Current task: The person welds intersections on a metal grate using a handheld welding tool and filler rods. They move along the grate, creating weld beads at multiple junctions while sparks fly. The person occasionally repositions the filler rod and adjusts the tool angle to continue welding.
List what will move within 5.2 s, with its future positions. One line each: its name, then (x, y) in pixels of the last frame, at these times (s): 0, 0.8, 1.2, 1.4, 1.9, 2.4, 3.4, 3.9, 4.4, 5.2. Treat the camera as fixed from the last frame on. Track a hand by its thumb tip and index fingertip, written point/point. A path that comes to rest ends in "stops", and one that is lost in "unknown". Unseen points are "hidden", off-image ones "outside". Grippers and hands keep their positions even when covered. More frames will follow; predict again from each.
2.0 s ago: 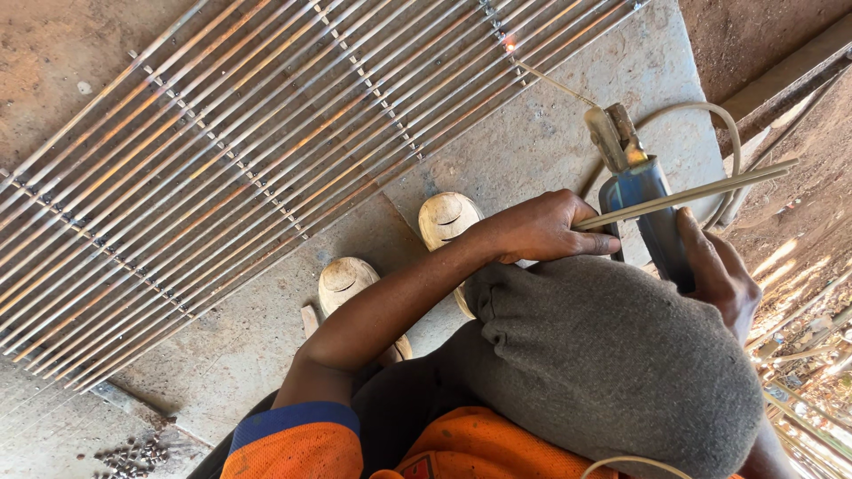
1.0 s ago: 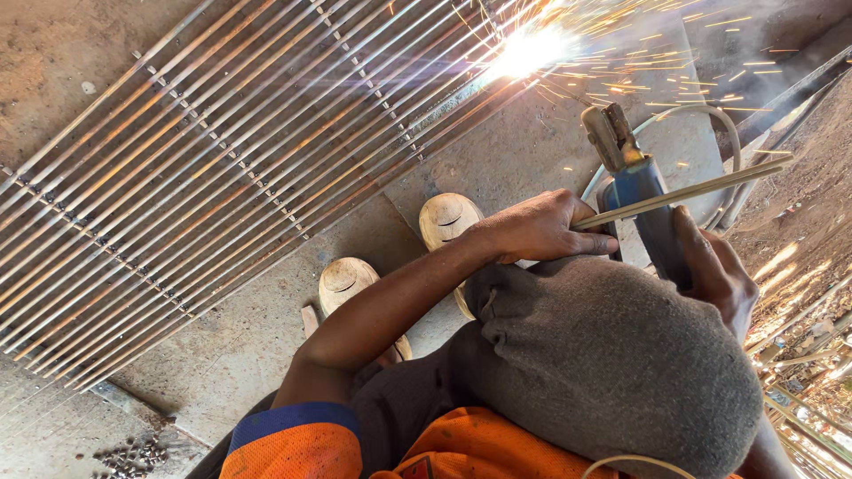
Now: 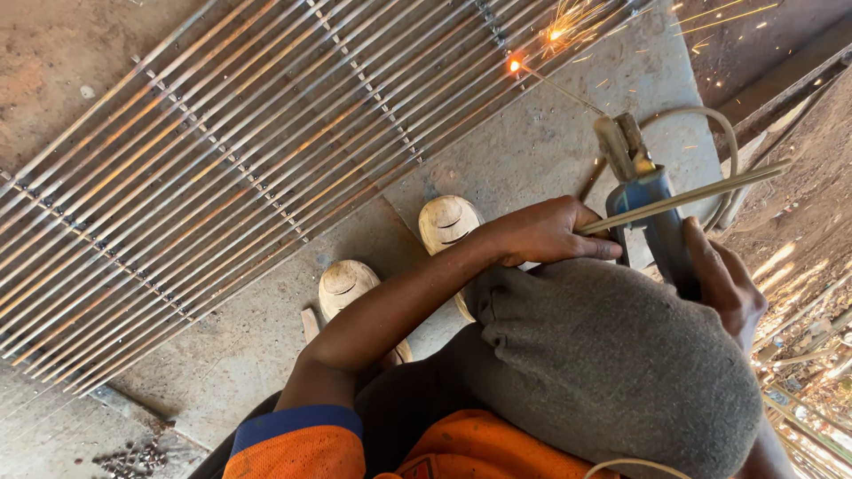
blue welding electrode holder: (648, 200) (640, 200) (638, 199) (637, 198) (638, 198) (649, 205) (637, 205) (636, 204) (636, 204) (672, 123)
bunch of thin welding rods: (683, 198) (678, 208) (677, 205) (677, 205) (676, 205) (685, 210) (676, 207) (674, 207) (674, 207) (686, 84)
left hand: (615, 256)/(611, 254) (612, 255)/(606, 250) (611, 253)/(605, 248) (613, 252)/(607, 252) (611, 253)/(598, 249) (615, 259)/(607, 259) (612, 255)/(601, 255) (611, 256)/(598, 252) (611, 257)/(596, 254) (624, 199)/(615, 195)
right hand: (672, 262)/(691, 229) (662, 265)/(683, 229) (672, 266)/(682, 230) (669, 264)/(683, 226) (667, 265)/(681, 226) (669, 271)/(692, 239) (663, 273)/(681, 233) (665, 270)/(679, 235) (663, 269)/(677, 232) (615, 223)/(702, 150)

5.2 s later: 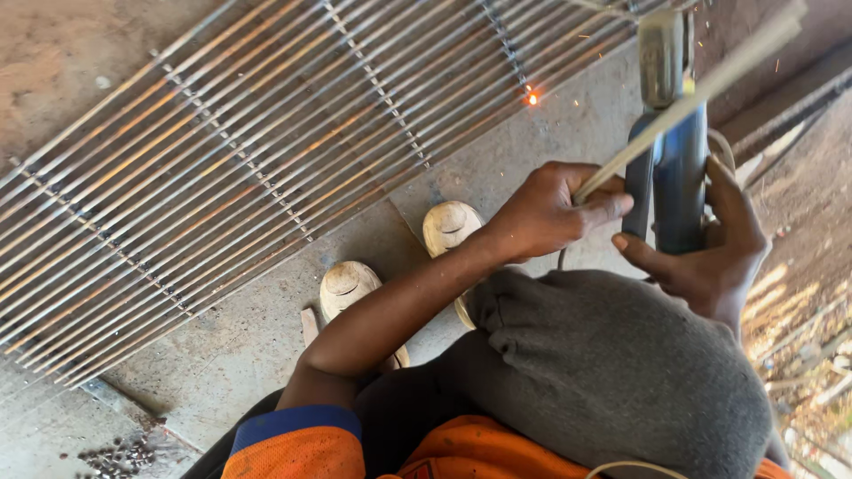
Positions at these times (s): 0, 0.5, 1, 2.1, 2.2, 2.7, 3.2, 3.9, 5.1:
blue welding electrode holder: (675, 140) (569, 34) (508, 53) (487, 54) (487, 52) (483, 49) (482, 50) (496, 62) (493, 61)
bunch of thin welding rods: (690, 102) (576, 48) (451, 113) (455, 115) (456, 114) (449, 111) (447, 113) (466, 124) (461, 121)
left hand: (626, 211)/(616, 207) (474, 159)/(467, 162) (456, 161)/(477, 139) (467, 154)/(489, 141) (467, 153)/(490, 146) (460, 147)/(484, 130) (460, 149)/(485, 133) (475, 159)/(496, 144) (469, 157)/(493, 146)
right hand: (616, 235)/(703, 167) (547, 144)/(618, 48) (503, 154)/(550, 52) (491, 157)/(522, 53) (491, 156)/(522, 52) (485, 154)/(519, 50) (490, 153)/(523, 52) (501, 163)/(532, 60) (500, 163)/(529, 61)

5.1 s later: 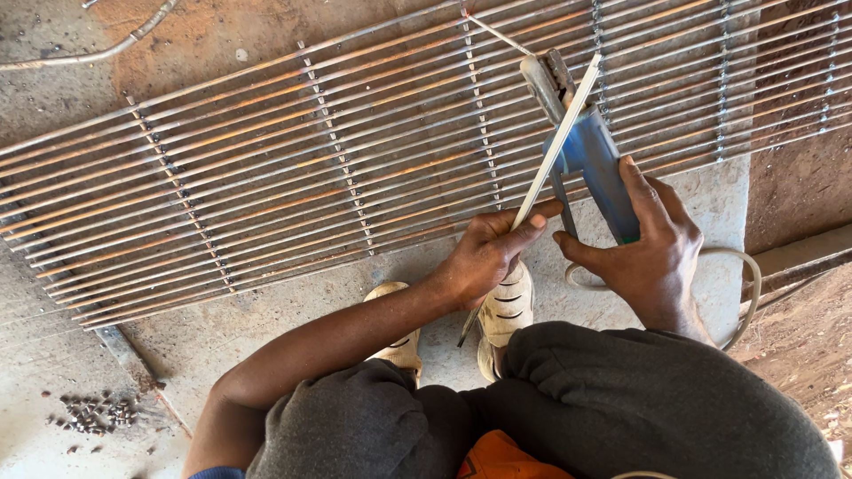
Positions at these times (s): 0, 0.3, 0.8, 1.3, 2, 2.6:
blue welding electrode holder: (587, 146) (566, 155) (596, 149) (624, 156) (600, 147) (591, 151)
bunch of thin welding rods: (537, 186) (520, 193) (520, 187) (510, 187) (514, 185) (528, 185)
left hand: (538, 223)/(555, 216) (532, 221)/(542, 233) (526, 216)/(547, 214) (520, 212)/(543, 212) (527, 212)/(546, 214) (535, 216)/(557, 215)
right hand: (560, 235)/(623, 159) (565, 233)/(618, 163) (575, 226)/(636, 162) (606, 212)/(638, 161) (569, 231)/(636, 163) (564, 237)/(631, 163)

